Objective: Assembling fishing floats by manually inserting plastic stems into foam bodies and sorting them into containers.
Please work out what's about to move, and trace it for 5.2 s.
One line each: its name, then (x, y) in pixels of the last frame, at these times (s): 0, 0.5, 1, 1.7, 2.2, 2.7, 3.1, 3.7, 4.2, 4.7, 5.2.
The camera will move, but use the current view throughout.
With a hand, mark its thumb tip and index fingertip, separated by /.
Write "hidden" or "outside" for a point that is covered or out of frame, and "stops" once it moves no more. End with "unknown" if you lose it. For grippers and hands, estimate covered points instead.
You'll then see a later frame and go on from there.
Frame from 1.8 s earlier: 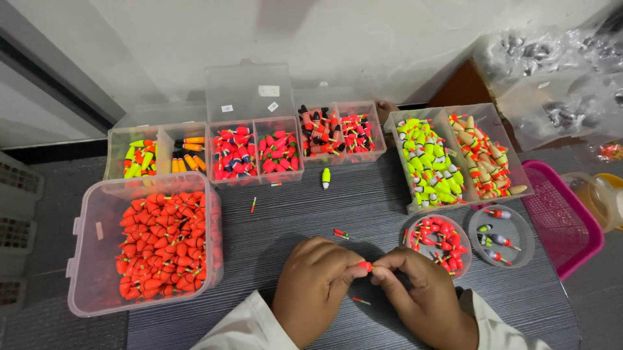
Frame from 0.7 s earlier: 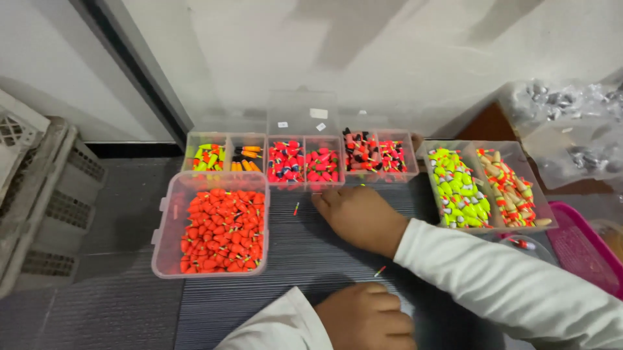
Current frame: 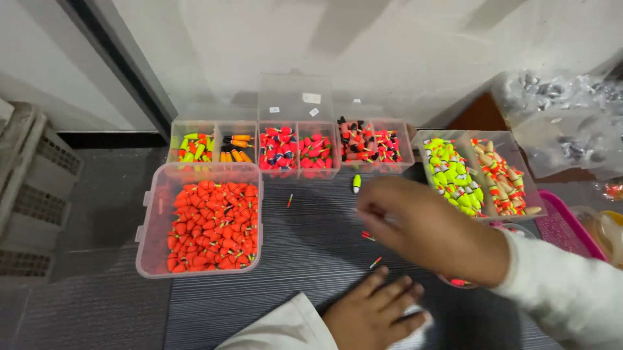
red foam float: hidden hidden hidden hidden hidden hidden hidden (521, 295) (511, 290) (495, 285) (509, 281)
white-tipped plastic stem: hidden (479, 262) (509, 253) (553, 239) (563, 241) (584, 245) (584, 248) (611, 258) (594, 267) (577, 276) (561, 284)
left hand: (403, 334)/(426, 318) (379, 219)/(371, 188) (346, 208)/(362, 199) (388, 294)/(390, 287) (462, 281)/(471, 273) (442, 262)/(453, 260) (453, 279)/(446, 273) (526, 302)/(519, 292) (516, 302)/(508, 286) (501, 289)/(487, 285) (517, 293)/(521, 278)
right hand: (361, 215)/(362, 216) (472, 270)/(467, 261) (505, 259)/(500, 260) (539, 252)/(540, 234) (548, 254)/(546, 236) (566, 263)/(562, 245) (566, 266)/(561, 246) (582, 274)/(577, 265) (532, 273)/(510, 282) (515, 289)/(492, 289) (545, 298)/(510, 302)

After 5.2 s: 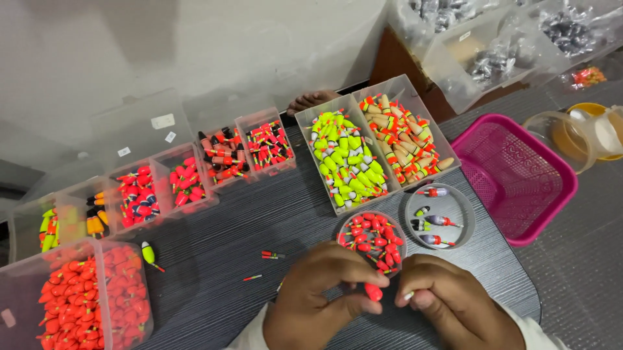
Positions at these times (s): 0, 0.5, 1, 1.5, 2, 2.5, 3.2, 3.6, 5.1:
red foam float: (374, 292) (382, 303) (366, 285) (363, 288) (370, 264) hidden hidden hidden hidden
white-tipped plastic stem: (409, 296) (399, 304) (377, 286) hidden hidden hidden hidden hidden hidden
left hand: (384, 304)/(386, 284) (391, 316)/(389, 292) (374, 294)/(367, 280) (373, 293)/(361, 289) (368, 272)/(365, 267) (372, 260)/(371, 236) (352, 208)/(374, 198) outside (34, 307)/(48, 297)
right hand: (421, 298)/(398, 303) (412, 300)/(398, 320) (388, 298)/(379, 287) (379, 292)/(372, 289) (380, 264)/(375, 278) (450, 282)/(432, 288) (434, 310)/(422, 301) outside unknown

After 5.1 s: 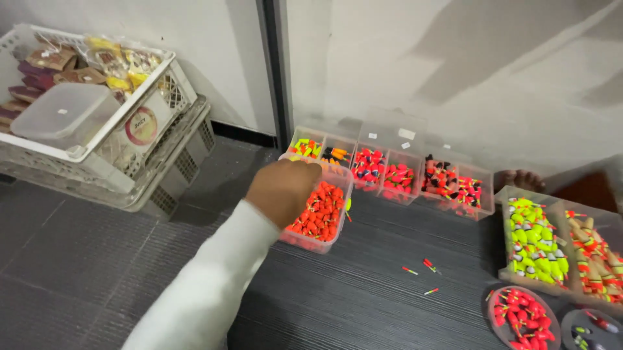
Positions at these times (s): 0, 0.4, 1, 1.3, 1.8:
orange foam float: hidden outside (484, 344) outside outside
left hand: (295, 188)/(305, 188) (458, 347)/(453, 348) (479, 338)/(461, 339) (466, 345)/(458, 344) outside/(472, 344)

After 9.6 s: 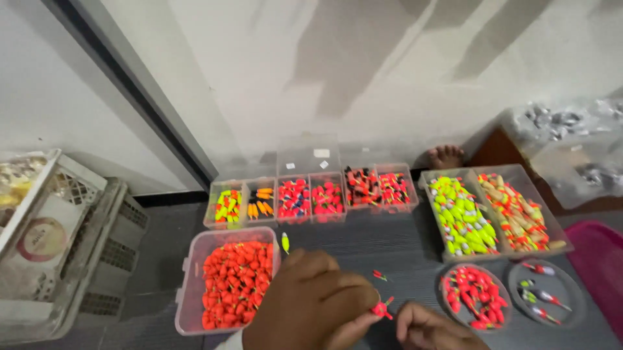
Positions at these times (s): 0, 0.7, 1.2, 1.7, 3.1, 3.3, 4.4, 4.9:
pink-red foam float: (380, 309) (382, 330) (382, 345) (380, 340) hidden hidden hidden hidden
red-orange foam float: hidden hidden hidden hidden hidden hidden (397, 181) (404, 308)
white-tipped plastic stem: (388, 316) (410, 326) (393, 344) hidden hidden hidden hidden hidden
left hand: (378, 309)/(369, 303) (389, 336)/(386, 335) outside/(388, 339) (395, 347)/(381, 332) (345, 168)/(362, 169) (341, 169)/(356, 175) (395, 184)/(393, 178) (412, 317)/(404, 313)
right hand: (415, 332)/(403, 336) (415, 324)/(419, 337) (403, 348)/(395, 339) (390, 344)/(406, 346) outside/(361, 339) outside (421, 290)/(411, 290) (419, 301)/(420, 317)

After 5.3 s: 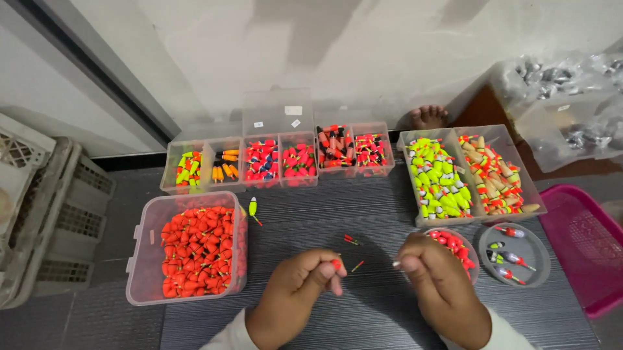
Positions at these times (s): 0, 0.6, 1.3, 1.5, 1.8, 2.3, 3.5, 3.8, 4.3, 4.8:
yellow-green foam float: (253, 207) (253, 207) (253, 207) (253, 207) (253, 207) (253, 207) (253, 207) (253, 207) (280, 211) (323, 251)
red-orange foam float: (336, 264) (329, 269) (354, 284) (356, 287) (355, 285) (351, 283) (350, 191) hidden hidden hidden
striped plastic stem: (396, 263) (352, 266) (371, 280) (364, 280) (362, 281) hidden (342, 299) (342, 299) (342, 299) (351, 297)
left hand: (335, 263)/(346, 275) (331, 272)/(336, 262) (356, 293)/(359, 281) (357, 296)/(358, 284) (354, 293)/(357, 285) (351, 288)/(351, 287) (340, 269)/(332, 245) (373, 342)/(380, 333) (283, 263)/(268, 238) (333, 256)/(331, 249)
right hand: (405, 261)/(395, 266) (359, 267)/(349, 263) (377, 279)/(375, 272) (372, 280)/(372, 279) (371, 279)/(368, 279) (361, 283)/(360, 283) (358, 195)/(361, 191) (309, 165)/(302, 161) (289, 216)/(282, 206) (351, 304)/(347, 288)

